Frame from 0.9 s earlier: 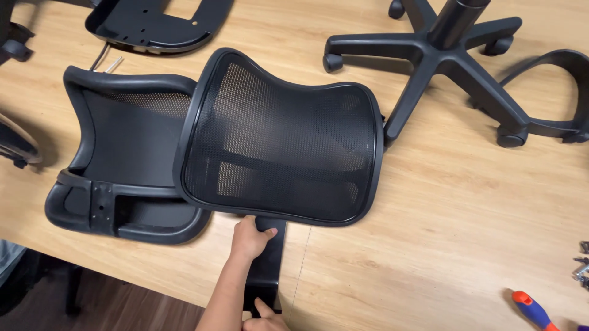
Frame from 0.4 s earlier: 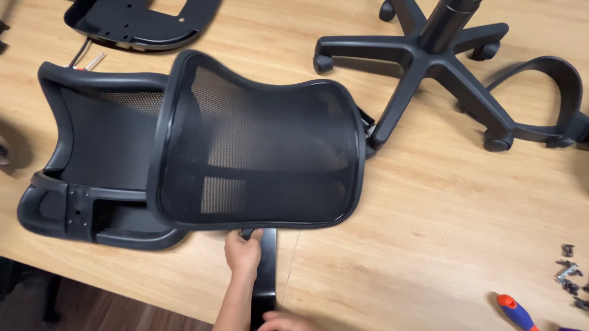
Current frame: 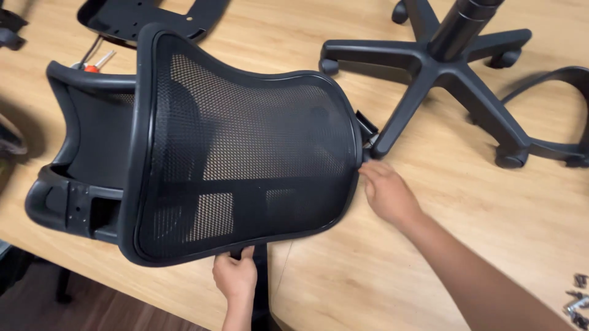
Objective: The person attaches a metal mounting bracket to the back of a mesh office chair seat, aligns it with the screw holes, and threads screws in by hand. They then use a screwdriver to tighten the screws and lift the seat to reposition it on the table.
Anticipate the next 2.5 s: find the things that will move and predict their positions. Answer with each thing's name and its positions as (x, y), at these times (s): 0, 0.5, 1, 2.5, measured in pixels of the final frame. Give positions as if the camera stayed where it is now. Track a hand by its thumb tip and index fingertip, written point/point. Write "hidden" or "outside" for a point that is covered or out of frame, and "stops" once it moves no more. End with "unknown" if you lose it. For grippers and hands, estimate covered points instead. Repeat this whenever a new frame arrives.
black mesh chair back with attached metal bracket: (244, 156) (231, 161) (227, 166) (479, 189)
black metal seat mounting mechanism: (366, 131) (357, 126) (346, 126) outside
left hand: (251, 247)/(241, 252) (249, 256)/(240, 257) (244, 265)/(230, 259) (363, 285)/(357, 280)
right hand: (368, 181)/(364, 173) (355, 154)/(353, 147) (345, 142)/(345, 138) outside

